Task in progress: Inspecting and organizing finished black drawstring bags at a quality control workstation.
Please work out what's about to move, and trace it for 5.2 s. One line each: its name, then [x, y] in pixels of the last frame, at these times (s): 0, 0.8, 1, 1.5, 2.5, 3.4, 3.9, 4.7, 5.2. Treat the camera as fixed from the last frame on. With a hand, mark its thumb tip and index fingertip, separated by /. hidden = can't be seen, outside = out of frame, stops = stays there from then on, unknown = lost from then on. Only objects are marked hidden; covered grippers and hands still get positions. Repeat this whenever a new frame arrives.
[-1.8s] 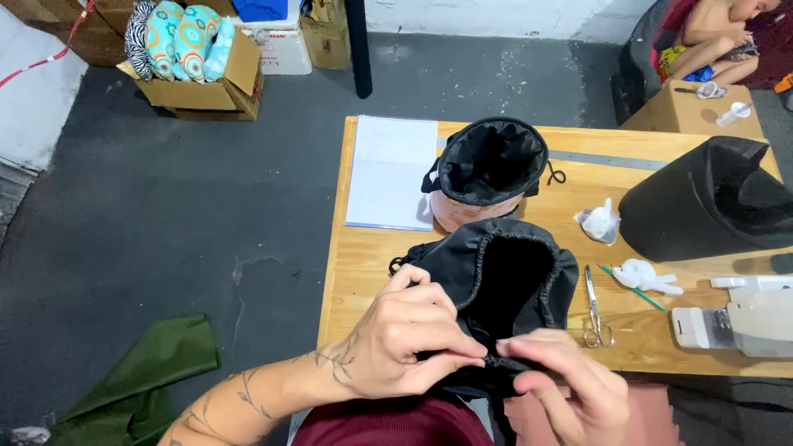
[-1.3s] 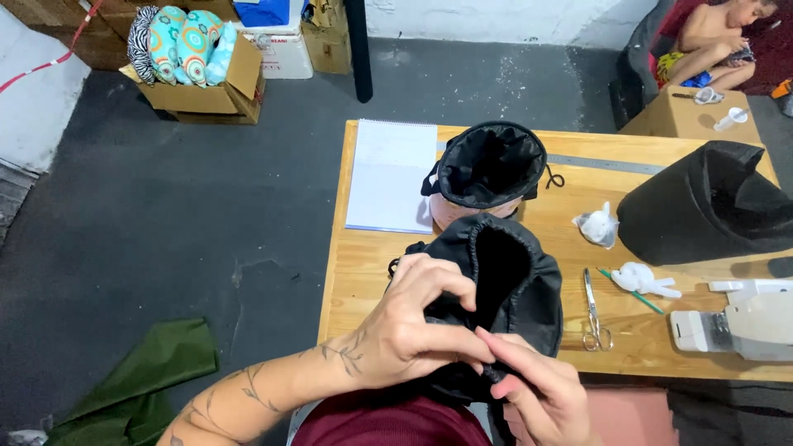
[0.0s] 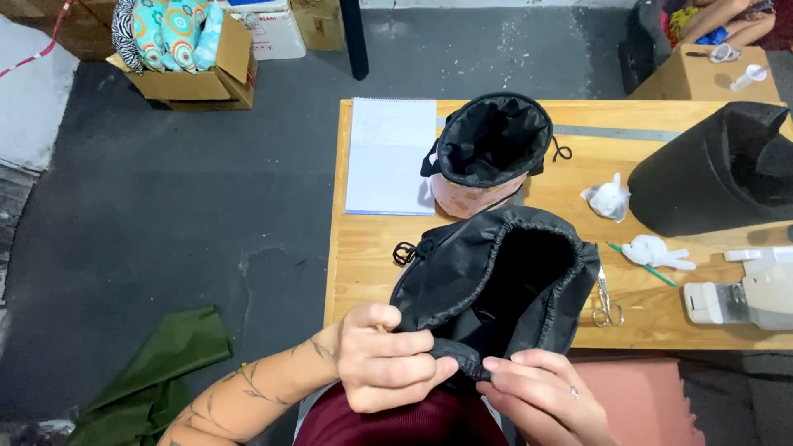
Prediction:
pink bag with black drawstring top: [493, 291] [489, 294] [491, 295] [489, 298] [507, 312] [516, 311] [517, 307] [510, 309] [511, 302]
left hand: [452, 354]/[437, 371] [429, 356]/[429, 367] [426, 363]/[431, 370] [428, 368]/[430, 370] [478, 347]/[487, 335] [495, 374]/[495, 364] [499, 366]/[498, 359] [490, 359]/[512, 310] [490, 355]/[486, 329]
right hand: [488, 402]/[483, 386] [484, 395]/[488, 409] [482, 378]/[485, 363] [483, 366]/[471, 371] [500, 377]/[511, 372] [514, 368]/[520, 372] [521, 369]/[529, 372] [538, 353]/[544, 352] [537, 340]/[537, 356]

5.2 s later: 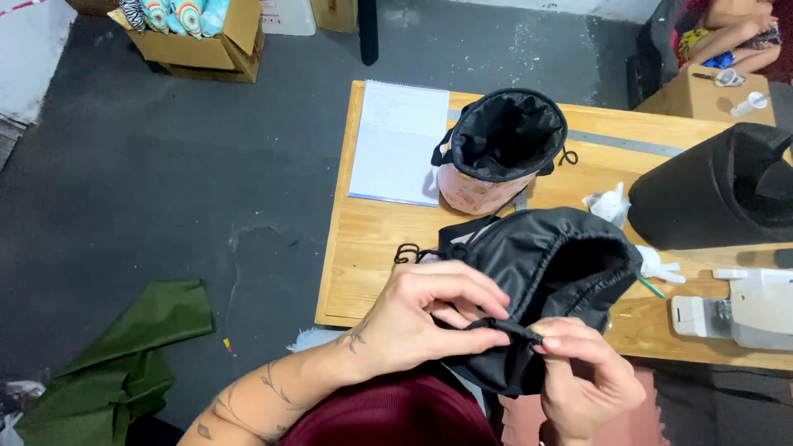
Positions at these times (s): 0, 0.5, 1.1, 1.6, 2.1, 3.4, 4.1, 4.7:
pink bag with black drawstring top: [527, 291] [519, 290] [523, 294] [512, 292] [509, 293] [531, 296] [527, 297] [522, 294]
left hand: [506, 340]/[505, 314] [506, 342]/[506, 326] [499, 351]/[504, 327] [489, 342]/[490, 329] [473, 323]/[474, 332] [492, 332]/[493, 319] [500, 346]/[499, 324] [504, 345]/[508, 323]
right hand: [545, 332]/[544, 348] [537, 343]/[542, 340] [541, 335]/[534, 342] [532, 344]/[531, 348] [508, 362]/[512, 346] [527, 328]/[515, 333] [528, 336]/[521, 340] [528, 335]/[526, 328]

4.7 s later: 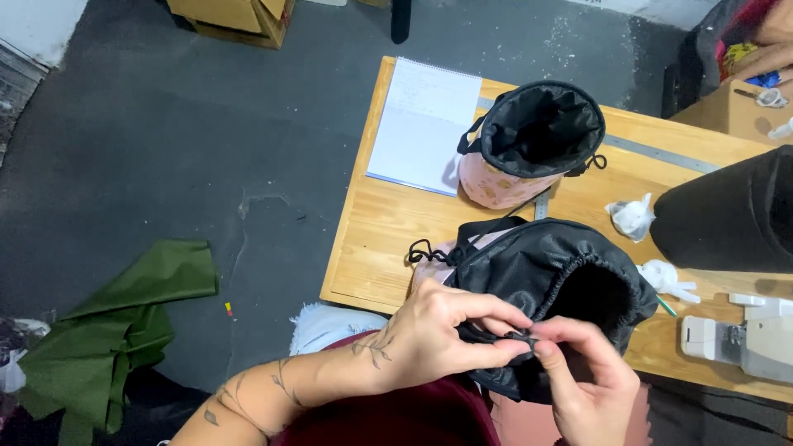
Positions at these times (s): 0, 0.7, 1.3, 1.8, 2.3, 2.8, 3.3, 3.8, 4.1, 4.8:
pink bag with black drawstring top: [543, 297] [546, 300] [515, 304] [517, 290] [533, 297] [517, 304] [524, 296] [536, 302] [539, 303] [551, 313]
thin threading needle: hidden hidden hidden hidden hidden hidden [380, 226] [394, 245] [403, 257] [425, 287]
left hand: [520, 348]/[526, 326] [491, 299]/[483, 302] [399, 227]/[399, 229] [411, 216]/[408, 220] [423, 238]/[423, 244] [374, 193]/[377, 204] [426, 210]/[458, 234] [448, 226]/[467, 181] [407, 216]/[416, 214] [407, 245]/[462, 216]
right hand: [541, 340]/[539, 332] [523, 342]/[536, 342] [568, 322]/[565, 329] [557, 301]/[568, 281] [483, 295]/[497, 300] [519, 319]/[525, 315] [511, 313]/[519, 291] [546, 310]/[559, 308] [548, 314]/[554, 312] [455, 288]/[463, 290]

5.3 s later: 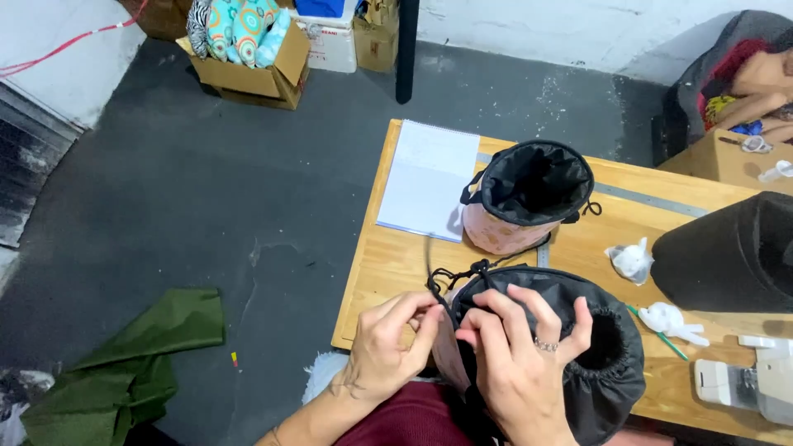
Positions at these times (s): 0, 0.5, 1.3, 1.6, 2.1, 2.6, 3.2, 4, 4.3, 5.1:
pink bag with black drawstring top: [545, 347] [539, 351] [588, 361] [590, 354] [613, 380] [654, 415] [669, 417] [619, 386] [635, 407] [630, 395]
left hand: [437, 309]/[438, 310] [408, 244]/[413, 243] [550, 326]/[525, 304] [529, 311]/[521, 313] [558, 333]/[557, 343] [553, 326]/[551, 342] [708, 420]/[661, 402] [623, 380]/[614, 336] [621, 404]/[599, 420] [651, 396]/[614, 408]
right hand: [461, 324]/[472, 328] [471, 339]/[480, 339] [619, 378]/[609, 362] [589, 376]/[595, 347] [621, 392]/[627, 379] outside [670, 413]/[674, 408] [644, 374]/[645, 369] [663, 417]/[655, 400] [653, 405]/[650, 396]

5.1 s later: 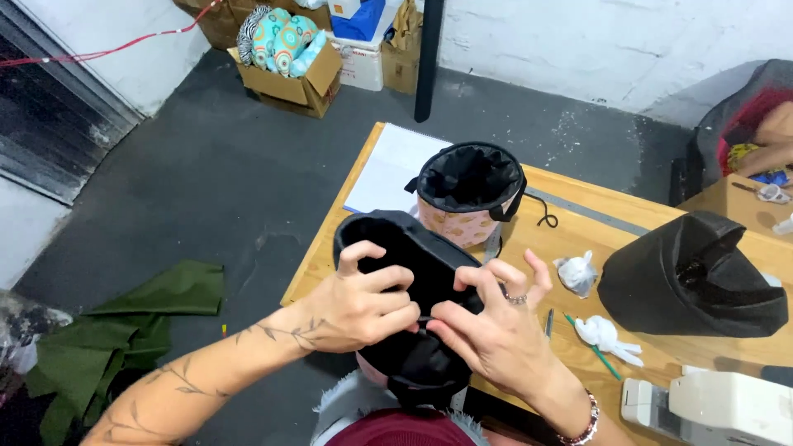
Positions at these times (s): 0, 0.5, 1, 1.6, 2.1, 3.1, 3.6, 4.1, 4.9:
pink bag with black drawstring top: [415, 310] [413, 277] [389, 277] [385, 265] [365, 238] [334, 226] [342, 235] [360, 209] [379, 233]
metal ruler: [460, 396] [460, 396] [460, 396] [460, 396] [460, 396] [460, 396] [499, 306] [518, 316] [560, 335]
left hand: [422, 306]/[397, 316] [363, 256]/[337, 267] [431, 288]/[398, 293] [379, 248]/[350, 253] [343, 220]/[335, 220] [304, 224]/[297, 228] [381, 317]/[393, 272] [372, 187]/[370, 182] [400, 263]/[410, 252]
right hand: [432, 320]/[444, 321] [480, 303]/[491, 306] [453, 298]/[466, 303] [437, 283]/[446, 264] [441, 202]/[382, 203] [479, 278]/[502, 278] [502, 364]/[504, 355] unknown

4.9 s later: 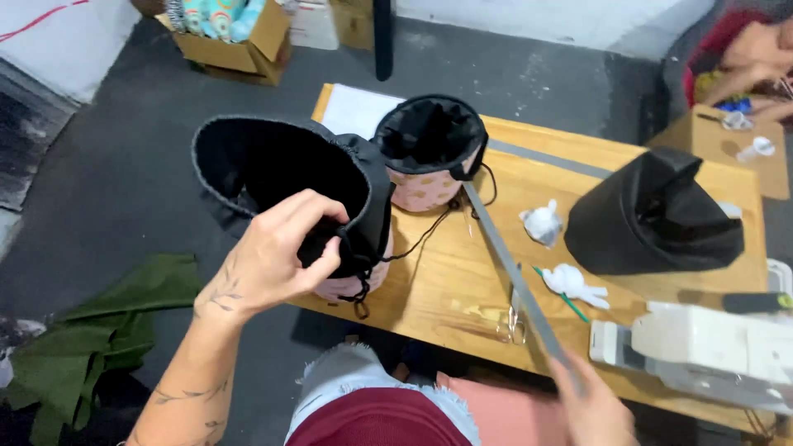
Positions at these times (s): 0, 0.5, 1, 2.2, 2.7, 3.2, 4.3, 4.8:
pink bag with black drawstring top: [304, 204] [308, 208] [293, 207] [283, 214] [288, 214] [282, 216] [284, 233] [291, 231]
metal ruler: [520, 285] [506, 212] [470, 206] stops
left hand: [333, 235]/[342, 221] [352, 239]/[349, 228] [340, 245]/[347, 243] [342, 261]/[339, 259] [342, 260]/[339, 260] [340, 259]/[342, 260] [345, 253]/[352, 262] [346, 263]/[352, 270]
right hand: [556, 359]/[566, 349] [513, 287]/[521, 271] [450, 248]/[460, 237] [372, 265]/[377, 262] [371, 279]/[375, 266] [380, 260]/[379, 257] stops

